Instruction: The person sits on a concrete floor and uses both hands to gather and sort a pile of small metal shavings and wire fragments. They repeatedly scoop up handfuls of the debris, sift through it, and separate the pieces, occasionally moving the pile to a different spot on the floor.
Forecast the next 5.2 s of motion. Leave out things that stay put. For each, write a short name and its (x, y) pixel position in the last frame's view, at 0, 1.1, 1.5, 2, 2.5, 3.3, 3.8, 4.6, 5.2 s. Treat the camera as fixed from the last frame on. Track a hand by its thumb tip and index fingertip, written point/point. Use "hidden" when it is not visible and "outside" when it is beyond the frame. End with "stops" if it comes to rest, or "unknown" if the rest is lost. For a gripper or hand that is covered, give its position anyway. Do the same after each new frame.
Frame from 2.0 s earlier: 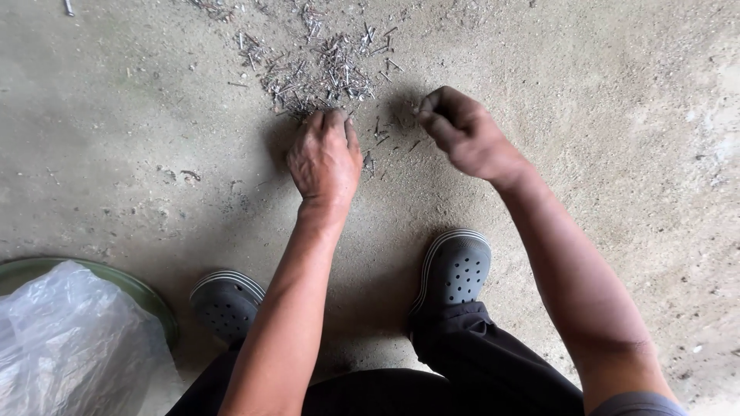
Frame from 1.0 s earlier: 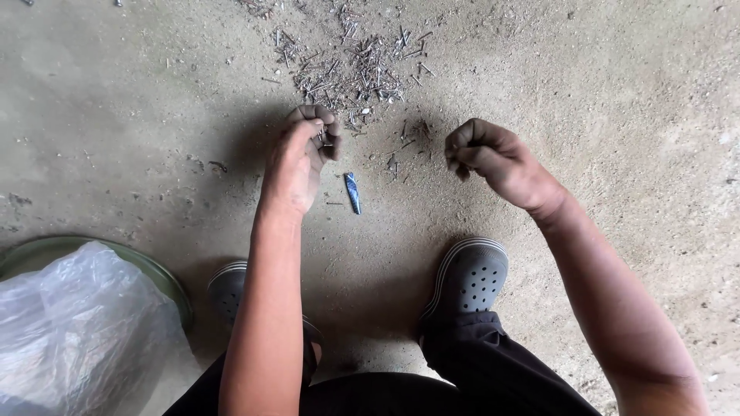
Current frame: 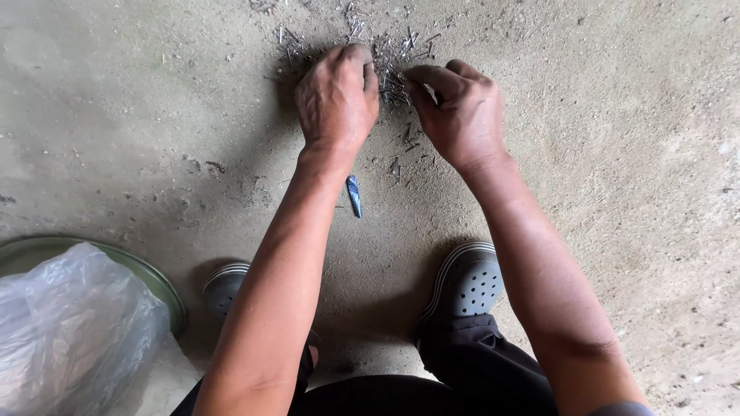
handful of small metal nails: hidden hidden hidden (296, 114) (297, 110) (299, 104) (267, 103) hidden hidden
left hand: (366, 68)/(367, 66) (357, 69)/(354, 75) (349, 72)/(348, 73) (295, 90)/(295, 82) (345, 78)/(345, 73) (301, 74)/(300, 79) (296, 96)/(294, 89) (300, 86)/(302, 86) (306, 101)/(310, 99)
right hand: (409, 80)/(408, 72) (453, 84)/(442, 75) (423, 82)/(421, 74) (441, 92)/(440, 86) (446, 99)/(446, 91) (427, 109)/(425, 102) (343, 75)/(344, 76) (357, 57)/(362, 59) (371, 78)/(372, 78)

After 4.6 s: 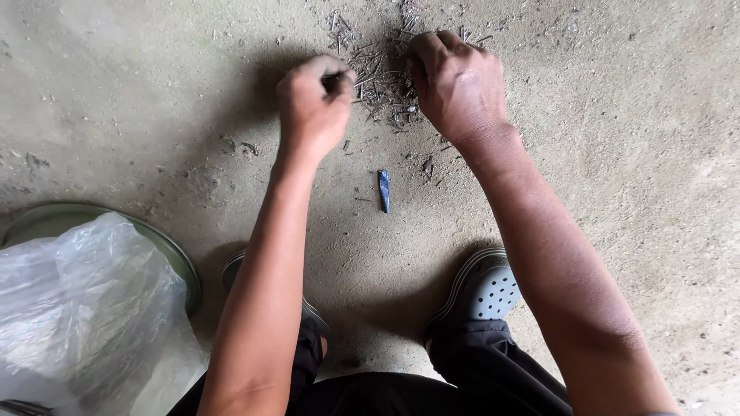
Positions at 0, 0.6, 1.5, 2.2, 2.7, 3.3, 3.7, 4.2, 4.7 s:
handful of small metal nails: hidden hidden (307, 115) (310, 100) (345, 103) (323, 116) (313, 89) (332, 85) (353, 80)
left hand: (348, 76)/(349, 77) (350, 93)/(356, 91) (314, 85)/(315, 88) (337, 89)/(339, 81) (377, 86)/(375, 82) (324, 94)/(332, 93) (345, 72)/(343, 81) (381, 54)/(382, 62) (368, 55)/(368, 64)
right hand: (411, 52)/(415, 55) (424, 74)/(425, 75) (360, 74)/(352, 73) (391, 84)/(387, 92) (391, 112)/(396, 117) (403, 52)/(400, 51) (454, 70)/(455, 74) (468, 61)/(470, 72) (422, 21)/(423, 31)

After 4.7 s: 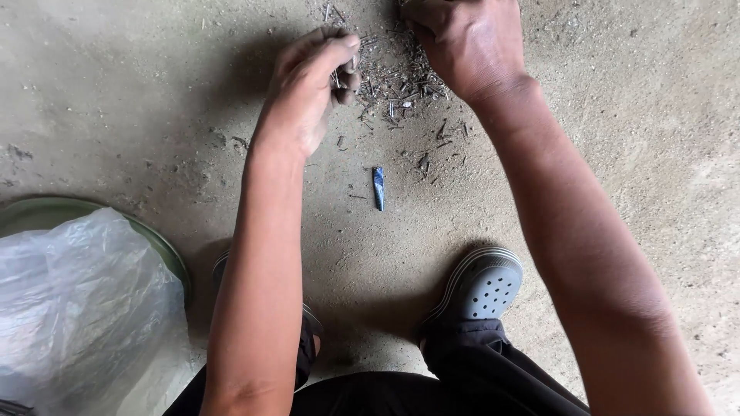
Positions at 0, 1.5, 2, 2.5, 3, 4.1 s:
handful of small metal nails: (342, 73) hidden (318, 107) (342, 89) hidden hidden
left hand: (357, 47)/(357, 56) (401, 111)/(406, 97) (316, 77)/(332, 64) (375, 74)/(379, 64) (441, 17)/(445, 38) (441, 18)/(458, 4)
right hand: (415, 13)/(416, 23) (470, 52)/(467, 35) (492, 36)/(492, 23) (497, 16)/(499, 15) (533, 25)/(532, 29) (529, 55)/(534, 58)

